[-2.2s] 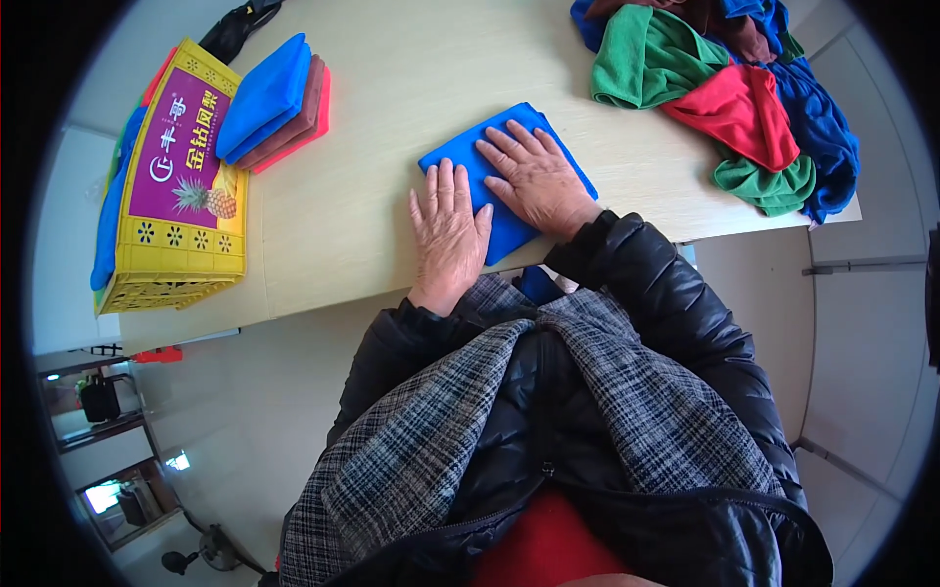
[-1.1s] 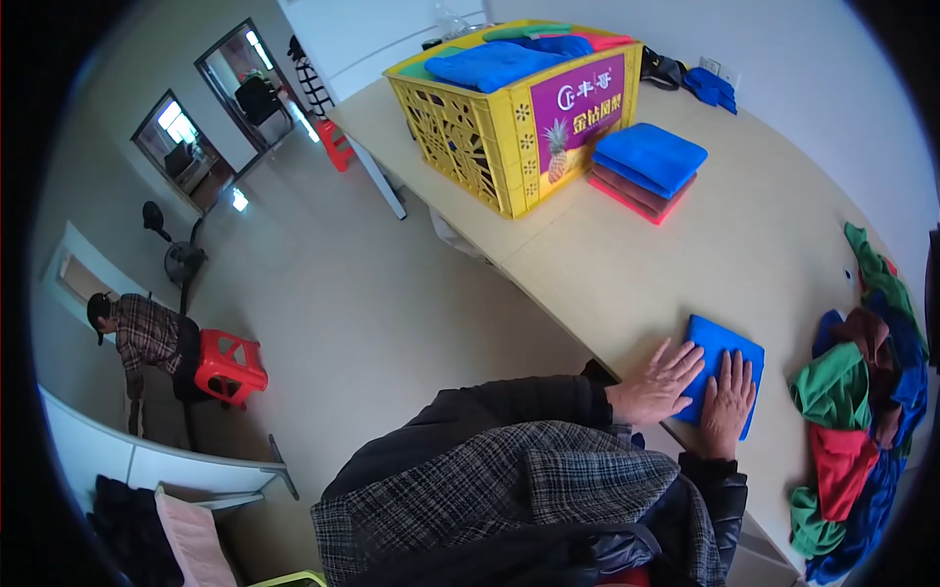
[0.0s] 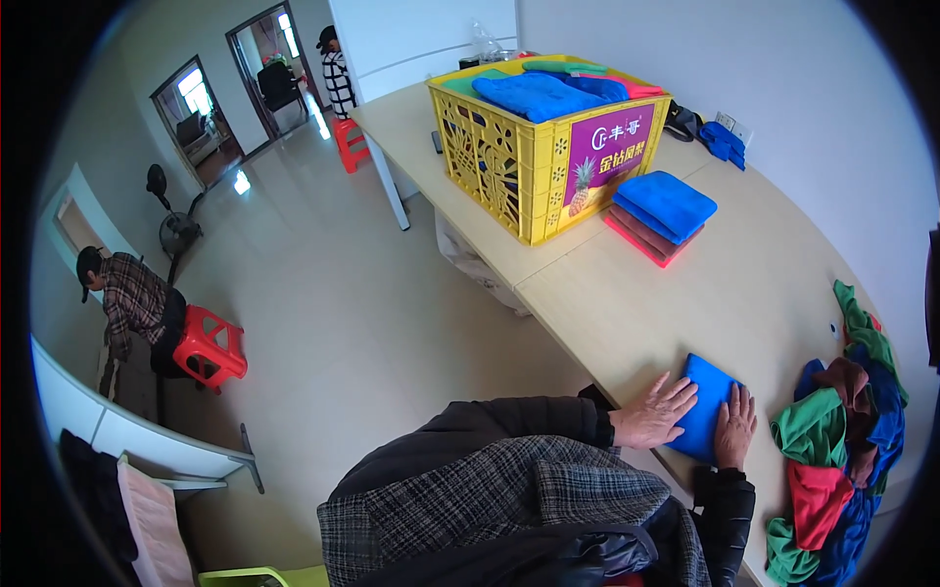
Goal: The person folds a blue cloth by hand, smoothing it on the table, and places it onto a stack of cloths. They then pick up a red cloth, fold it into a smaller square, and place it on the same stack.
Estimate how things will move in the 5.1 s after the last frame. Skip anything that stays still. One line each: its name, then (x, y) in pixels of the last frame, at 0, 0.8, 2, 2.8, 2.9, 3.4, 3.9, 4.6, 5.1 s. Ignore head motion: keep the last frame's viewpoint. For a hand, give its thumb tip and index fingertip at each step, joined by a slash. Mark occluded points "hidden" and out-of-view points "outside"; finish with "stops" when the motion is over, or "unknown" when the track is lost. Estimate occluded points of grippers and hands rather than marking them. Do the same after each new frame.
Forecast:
folded blue cloth: (705, 408) (700, 406) (706, 413) (707, 416) (706, 415) (705, 413) (683, 418) (634, 368) (537, 27)
left hand: (681, 435)/(697, 397) (698, 419)/(716, 383) (694, 381)/(704, 352) (715, 428)/(730, 390) (713, 430)/(729, 390) (713, 431)/(729, 390) (636, 441)/(639, 423) (624, 344)/(634, 340) (505, 4)/(513, 6)
right hand: (721, 405)/(735, 384) (716, 414)/(736, 395) (715, 461)/(737, 453) (713, 414)/(739, 400) unknown

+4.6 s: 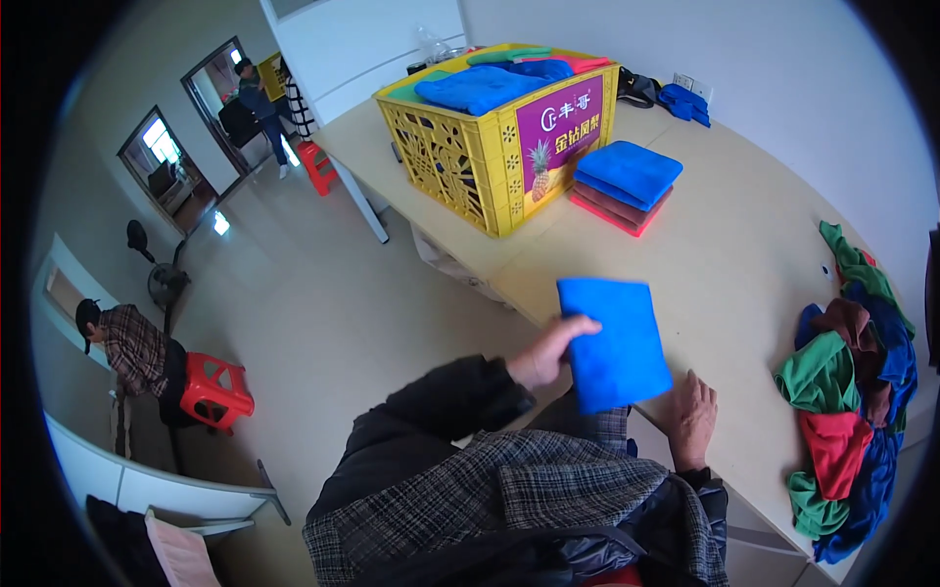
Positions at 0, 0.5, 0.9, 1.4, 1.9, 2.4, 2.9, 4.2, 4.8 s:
folded blue cloth: (614, 342) (469, 26) (436, 68) (425, 75) stops
stack of folded blue and brown cloths: (627, 173) (627, 173) (627, 173) (627, 173) (627, 173) (631, 176) (633, 172) (564, 44) (564, 46)
left hand: (597, 320)/(609, 314) (434, 10)/(443, 10) (400, 56)/(404, 58) (399, 74)/(389, 74) (602, 178)/(598, 186) (605, 161)/(589, 204) (610, 161)/(617, 179) (532, 28)/(525, 32) (629, 217)/(601, 231)
right hand: (677, 397)/(695, 373) (682, 418)/(695, 395) (682, 425)/(696, 398) (683, 424)/(698, 400) (685, 416)/(697, 392) (677, 422)/(696, 396) (673, 425)/(693, 398) (670, 432)/(689, 403) (677, 423)/(692, 399)

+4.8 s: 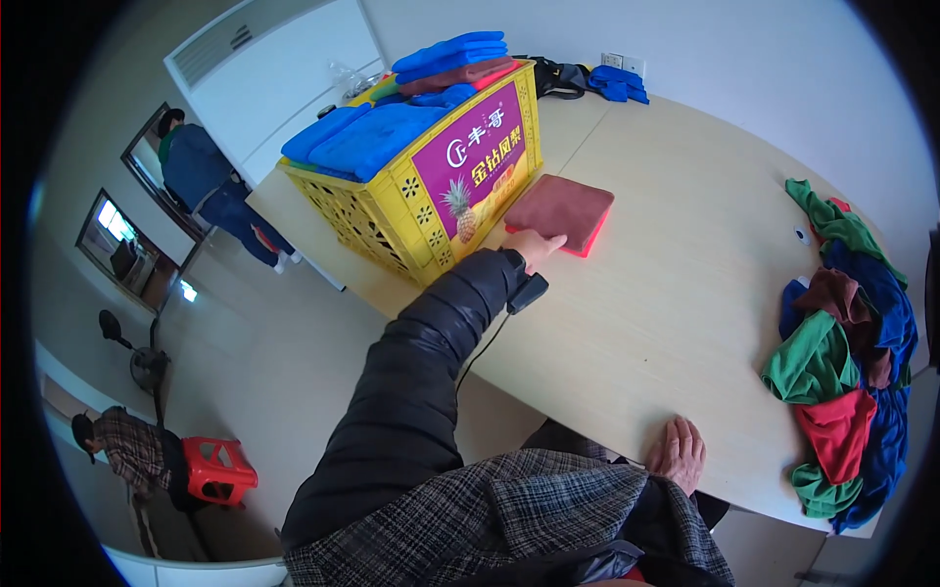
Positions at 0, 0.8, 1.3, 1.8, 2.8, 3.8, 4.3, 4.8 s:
stack of folded brown and red cloths: (561, 214) (572, 198) (600, 134) (390, 92) (442, 99) (381, 111) stops
red cloth: (839, 433) (839, 433) (839, 433) (839, 433) (839, 433) (867, 412) (845, 409) (808, 403)
left hand: (571, 236)/(543, 257) (582, 191)/(581, 193) (584, 135)/(579, 111) (354, 76)/(372, 70) (395, 98)/(391, 86) (610, 420)/(625, 406) (687, 389)/(702, 359) (665, 264)/(668, 255)
right hand: (662, 449)/(673, 423) (660, 450)/(673, 425) (660, 451)/(673, 423) (659, 447)/(675, 421) (649, 443)/(664, 422) (922, 367)/(919, 360) unknown

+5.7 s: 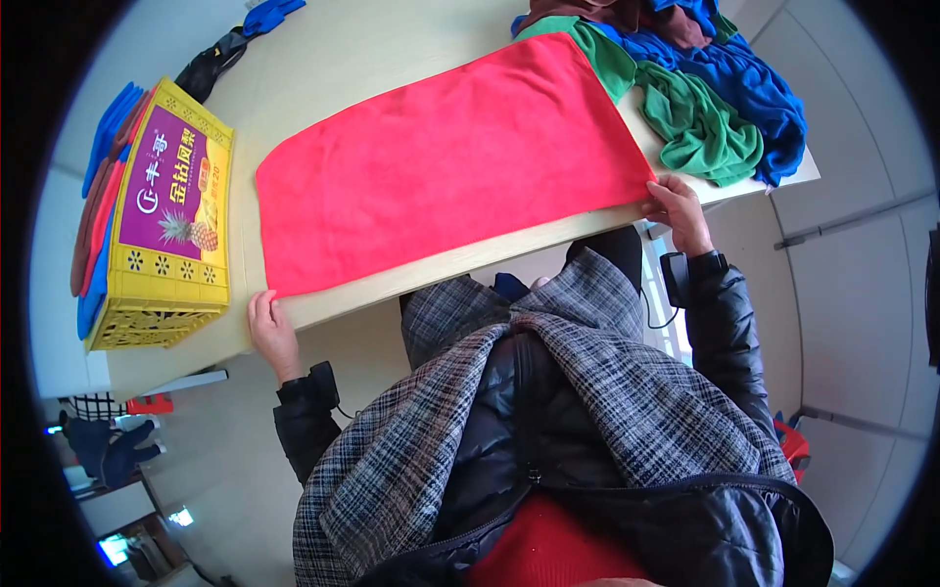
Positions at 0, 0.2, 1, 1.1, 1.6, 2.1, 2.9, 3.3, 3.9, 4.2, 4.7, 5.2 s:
red cloth: (452, 169) (450, 164) (386, 147) (386, 151) (384, 170) (396, 186) (397, 200) (395, 197) (427, 188) (440, 190) (403, 66) (366, 85)
left hand: (274, 301)/(273, 291) (271, 298)/(270, 293) (112, 242)/(117, 228) (110, 243)/(115, 227) (131, 245)/(136, 230) (212, 179)/(220, 176) (416, 182)/(413, 189) (410, 185)/(414, 187) (376, 101)/(372, 104) (375, 114)/(375, 121) (209, 31)/(216, 38) (142, 67)/(151, 72)
right hand: (653, 180)/(649, 184) (656, 183)/(652, 180) (729, 45)/(718, 33) (732, 36)/(716, 25) (698, 12)/(682, 7) (561, 42)/(552, 47) (428, 177)/(428, 174) (426, 197)/(420, 185) (438, 216)/(435, 202) (449, 223)/(443, 210) (590, 10)/outside outside

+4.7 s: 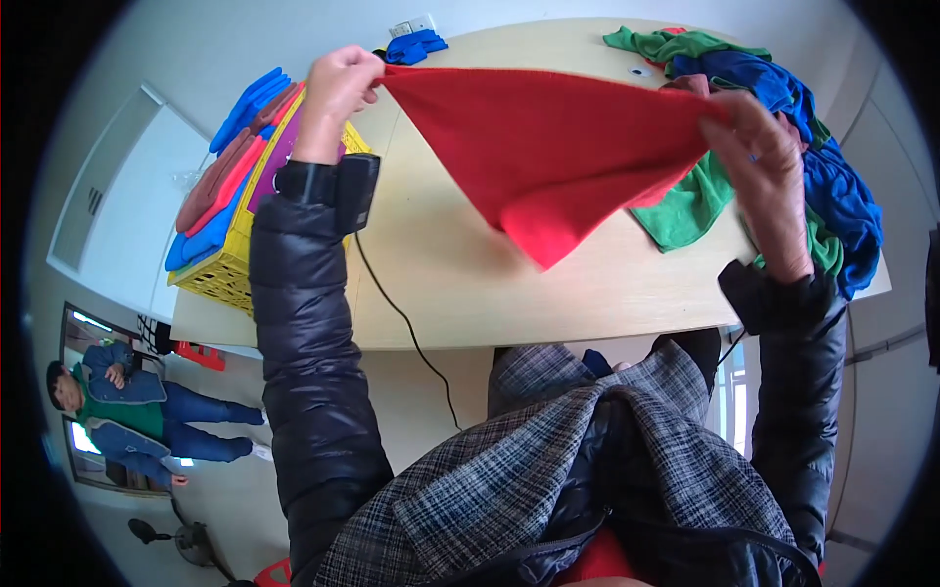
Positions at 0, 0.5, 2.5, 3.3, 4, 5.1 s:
red cloth: (546, 151) (515, 161) (530, 242) (532, 245) (518, 250) (477, 236)
left hand: (373, 64)/(378, 73) (308, 72)/(316, 81) (434, 185)/(430, 187) (417, 169)/(418, 173) (420, 157)/(424, 149) (485, 181)/(475, 177)
right hand: (695, 134)/(687, 111) (693, 63)/(680, 45) (502, 357)/(475, 317) unknown

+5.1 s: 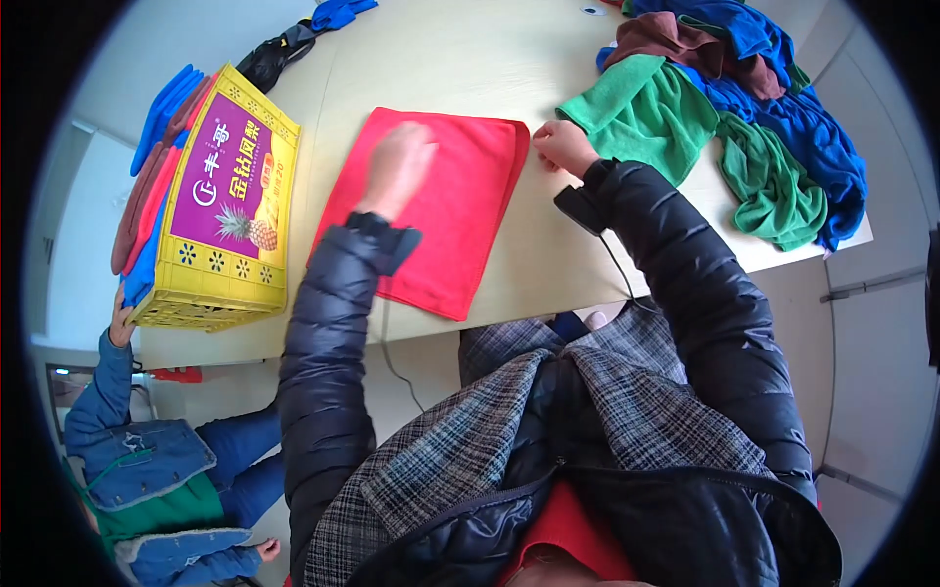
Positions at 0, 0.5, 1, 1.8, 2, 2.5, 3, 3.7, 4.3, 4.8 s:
red cloth: (426, 210) (404, 209) (428, 200) (429, 214) (437, 213) (429, 220) (415, 212) (439, 112) (455, 67) (494, 20)
left hand: (429, 147)/(417, 143) (495, 144)/(490, 144) (538, 163)/(534, 164) (546, 192)/(548, 185) (520, 244)/(521, 232) (422, 319)/(416, 311) (357, 306)/(352, 301) (336, 146)/(333, 137) (373, 97)/(370, 94) (422, 39)/(416, 39)
right hand: (530, 144)/(530, 143) (520, 136)/(524, 140) (544, 152)/(539, 160) (548, 161)/(548, 171) (560, 157)/(561, 164) (565, 148)/(555, 140) (554, 166)/(548, 159) (587, 53)/(583, 55) (565, 24)/(564, 26) (575, 1)/outside

